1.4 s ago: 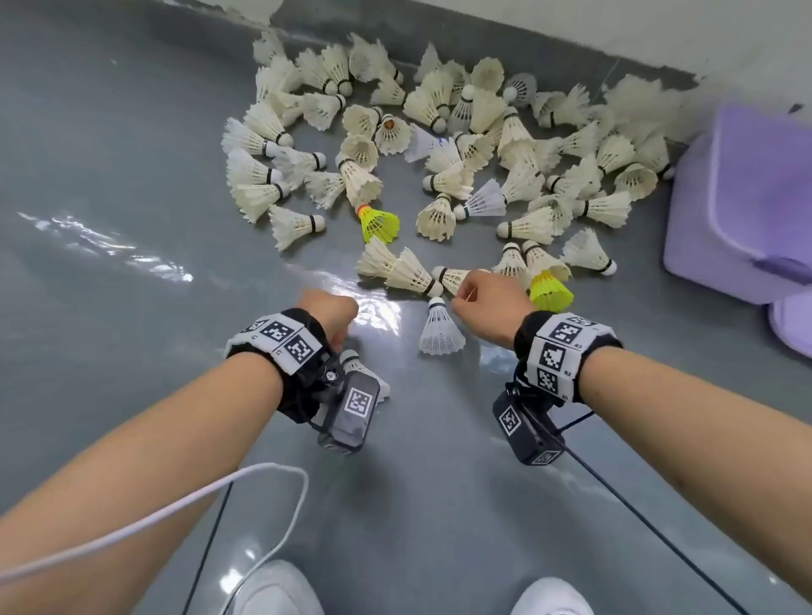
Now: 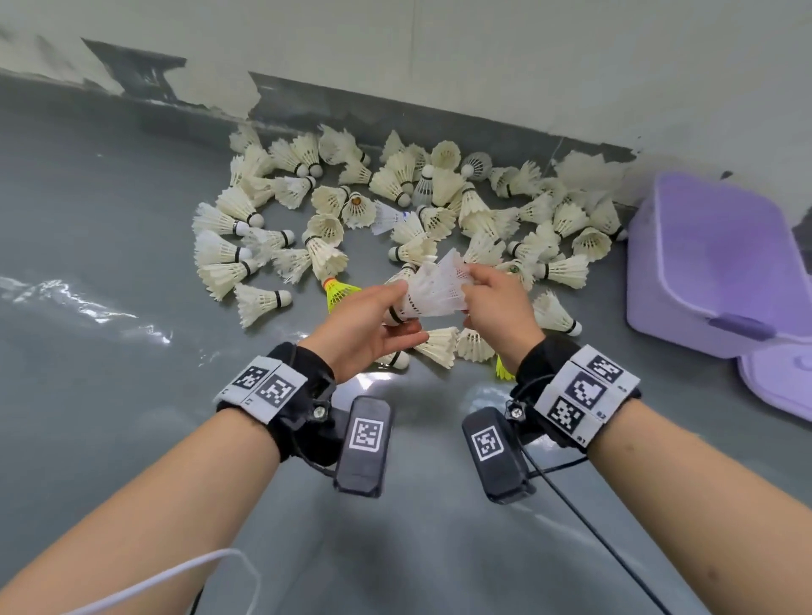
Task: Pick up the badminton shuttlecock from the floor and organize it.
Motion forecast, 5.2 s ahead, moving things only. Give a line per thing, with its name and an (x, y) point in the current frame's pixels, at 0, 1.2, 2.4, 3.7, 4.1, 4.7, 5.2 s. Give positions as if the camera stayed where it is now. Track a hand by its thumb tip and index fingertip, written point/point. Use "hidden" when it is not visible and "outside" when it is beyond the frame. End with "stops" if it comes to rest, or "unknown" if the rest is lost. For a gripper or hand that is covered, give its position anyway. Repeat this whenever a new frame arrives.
stack of shuttlecocks: (429, 290) (503, 109) (470, 143) (464, 241) (477, 245) (464, 263) (472, 267)
yellow and white nested shuttlecocks: (504, 368) (504, 368) (504, 368) (504, 368) (504, 368) (504, 368) (511, 297)
white feather shuttlecock: (492, 292) (492, 292) (492, 292) (520, 192) (491, 231) hidden hidden
left hand: (413, 287)/(418, 297) (508, 164)/(511, 142) (495, 162)/(477, 136) (481, 273)/(468, 256) (498, 272)/(478, 227) (481, 280)/(471, 245) (489, 287)/(483, 256)
right hand: (459, 283)/(442, 268) (508, 118)/(514, 113) (522, 279)/(527, 293) (546, 190)/(540, 193) (500, 234)/(496, 235) (515, 359)/(488, 298) (528, 281)/(510, 283)

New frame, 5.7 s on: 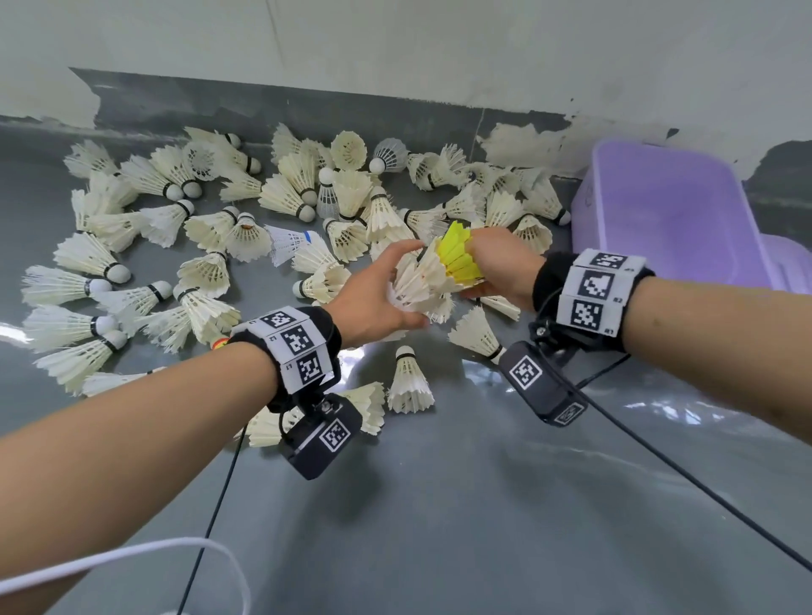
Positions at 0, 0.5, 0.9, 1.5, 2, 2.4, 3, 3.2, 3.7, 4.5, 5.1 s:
stack of shuttlecocks: (412, 287) (389, 288) (380, 295) (383, 297) (409, 303) (411, 283) (413, 291) (413, 289) (395, 279) (376, 265) (388, 275)
yellow and white nested shuttlecocks: (450, 260) (408, 279) (396, 287) (398, 292) (419, 299) (409, 280) (413, 291) (413, 289) (394, 282) (372, 268) (384, 279)
white feather shuttlecock: (409, 383) (409, 383) (409, 383) (468, 279) (439, 279) hidden hidden hidden hidden hidden hidden
white feather shuttlecock: (476, 335) (476, 335) (476, 335) (476, 335) (476, 335) (476, 335) (489, 264) (476, 247) (415, 245) hidden hidden
white feather shuttlecock: (432, 299) (432, 299) (432, 299) (432, 299) (432, 299) (432, 299) (432, 299) (432, 299) (432, 299) (435, 280) (453, 213)
left hand: (427, 320)/(420, 246) (407, 315)/(394, 272) (394, 326)/(383, 288) (392, 331)/(380, 299) (421, 341)/(411, 273) (416, 313)/(396, 258) (420, 322)/(402, 270) (420, 321)/(401, 269) (412, 327)/(393, 266) (393, 302)/(366, 246) (400, 317)/(381, 260)
right hand: (450, 261)/(448, 264) (412, 269)/(402, 284) (421, 394)/(406, 341) (496, 275)/(493, 259) (441, 266)/(433, 260) (494, 305)/(472, 276) (511, 241)/(516, 245) (496, 231)/(493, 248) (442, 237)/(426, 218) (454, 311)/(448, 276) (456, 216)/(464, 230)

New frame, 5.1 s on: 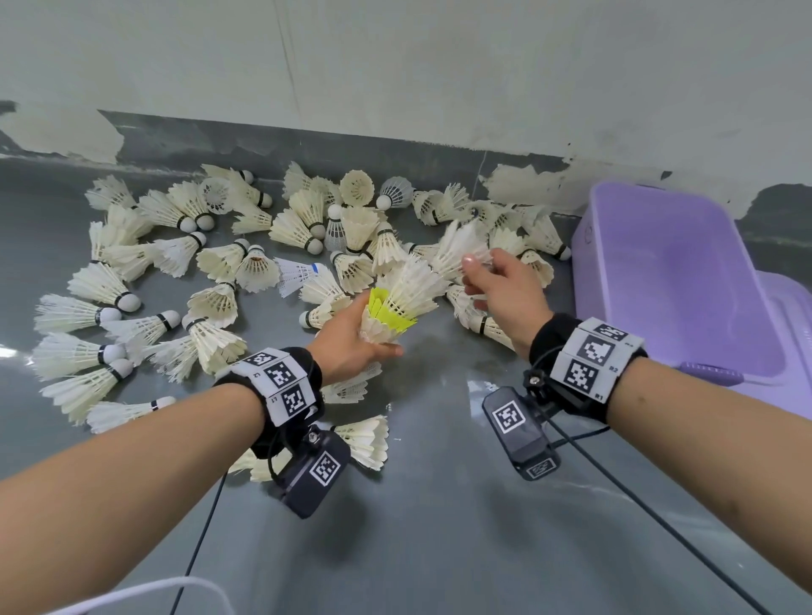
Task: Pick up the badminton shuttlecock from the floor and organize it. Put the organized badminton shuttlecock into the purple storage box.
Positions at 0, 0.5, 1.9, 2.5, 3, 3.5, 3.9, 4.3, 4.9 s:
stack of shuttlecocks: (393, 308) (399, 298) (387, 290) (501, 278) (600, 228) (706, 226) (673, 250) (622, 262) (626, 275)
yellow and white nested shuttlecocks: (390, 312) (395, 303) (382, 296) (497, 282) (599, 225) (709, 217) (675, 244) (621, 263) hidden
white feather shuttlecock: (458, 250) (426, 254) hidden hidden hidden hidden hidden hidden hidden
white feather shuttlecock: (537, 269) (537, 269) (505, 230) (561, 205) hidden hidden hidden hidden hidden
left hand: (405, 349)/(387, 293) (417, 343)/(385, 285) (402, 330)/(372, 274) (519, 322)/(491, 276) (605, 255)/(595, 238) (684, 259)/(697, 222) (686, 276)/(659, 238) (627, 283)/(603, 262) (642, 273)/(645, 265)
right hand: (461, 253)/(469, 266) (456, 240)/(435, 234) (524, 245)/(531, 207) (526, 202)/(533, 177) (631, 180)/(653, 121) (758, 176)/outside (689, 201)/(716, 147) (631, 234)/(653, 205) (612, 244)/(652, 223)

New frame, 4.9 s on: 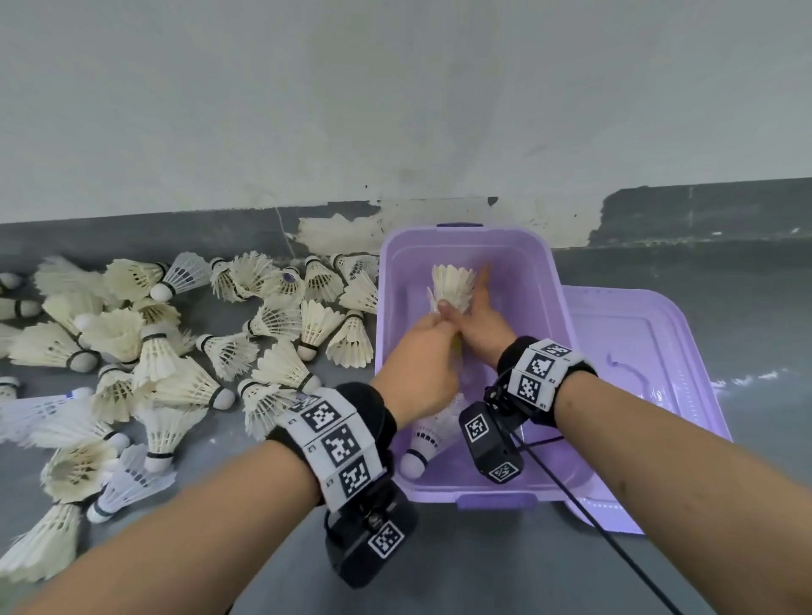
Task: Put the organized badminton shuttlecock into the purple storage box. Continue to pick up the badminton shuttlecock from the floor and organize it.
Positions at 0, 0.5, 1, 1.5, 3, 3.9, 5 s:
stack of shuttlecocks: (447, 342) (431, 365) (420, 358) (430, 363) (406, 353) (409, 361) hidden
purple storage box: (477, 361) (472, 361) (473, 362) (473, 363) (457, 353) (459, 352) (479, 340)
left hand: (444, 352)/(457, 333) (400, 333)/(382, 314) (395, 328)/(387, 310) (399, 325)/(383, 312) (394, 354)/(387, 317) (392, 354)/(379, 336) (261, 323)/(278, 318)
right hand: (433, 302)/(484, 263) (402, 342)/(486, 277) (390, 367)/(429, 293) (413, 361)/(474, 347) (420, 454)/(450, 401) (398, 452)/(424, 426) (319, 328)/(304, 304)

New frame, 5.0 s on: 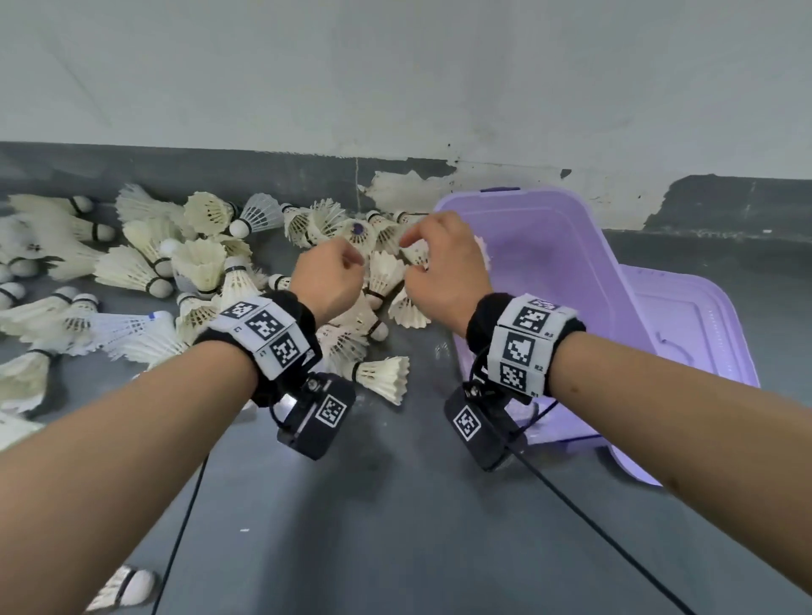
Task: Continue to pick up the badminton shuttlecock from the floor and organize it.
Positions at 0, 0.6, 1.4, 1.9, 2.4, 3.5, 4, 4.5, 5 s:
stack of white shuttlecocks: (343, 345) (331, 346) (331, 339) (294, 345) (315, 346) (330, 334) (326, 332) (356, 327) (325, 282)
white feather shuttlecock: (382, 377) (370, 381) (322, 332) hidden hidden hidden hidden hidden hidden
white feather shuttlecock: hidden (349, 315) (349, 315) (349, 315) (339, 286) hidden hidden hidden hidden
white feather shuttlecock: hidden (404, 301) (404, 301) hidden hidden (410, 290) (361, 292) (355, 304) hidden
left hand: (351, 263)/(363, 261) (299, 339)/(325, 309) (350, 374)/(331, 302) (316, 366)/(302, 318) (340, 366)/(316, 318) (349, 355)/(332, 308) (345, 356)/(329, 292) (386, 357)/(369, 288) (346, 307)/(319, 261)
right hand: (416, 269)/(402, 247) (359, 352)/(409, 329) (352, 355)/(318, 292) (369, 331)/(337, 285) (351, 293)/(362, 294) (394, 333)/(397, 283) (376, 280)/(368, 277) (361, 300)/(354, 273) (347, 220)/(356, 231)

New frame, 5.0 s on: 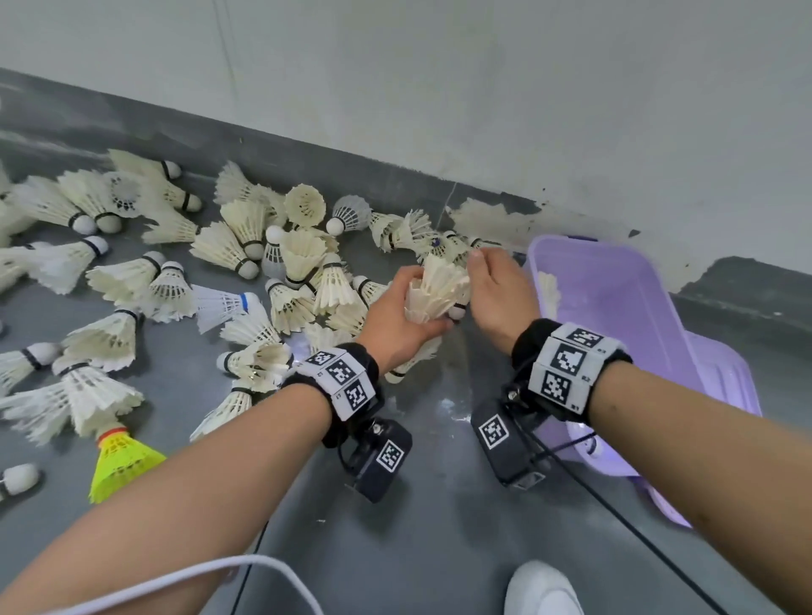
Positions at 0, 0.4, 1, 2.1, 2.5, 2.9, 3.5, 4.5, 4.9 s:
stack of white shuttlecocks: (434, 297) (307, 250) (296, 285) (255, 280) (284, 273) (290, 270) (292, 260) (298, 269) (303, 268)
white feather shuttlecock: hidden (380, 298) (397, 256) hidden hidden hidden hidden hidden hidden
white feather shuttlecock: hidden hidden hidden (361, 315) (376, 213) (333, 205) (308, 222) hidden hidden
white feather shuttlecock: hidden hidden hidden hidden (372, 318) (372, 318) (372, 318) (317, 230) (334, 234)
left hand: (452, 323)/(428, 275) (338, 273)/(297, 223) (323, 310)/(285, 260) (283, 308)/(239, 260) (304, 304)/(260, 254) (310, 307)/(267, 257) (308, 305)/(267, 255) (307, 323)/(274, 271) (305, 317)/(270, 271)
right hand: (476, 247)/(468, 255) (392, 301)/(385, 284) (407, 248)/(406, 233) (381, 311)/(339, 281) (366, 209)/(392, 193) (353, 176)/(344, 198) (355, 201)/(347, 192) (339, 208)/(325, 215) (359, 334)/(361, 299)

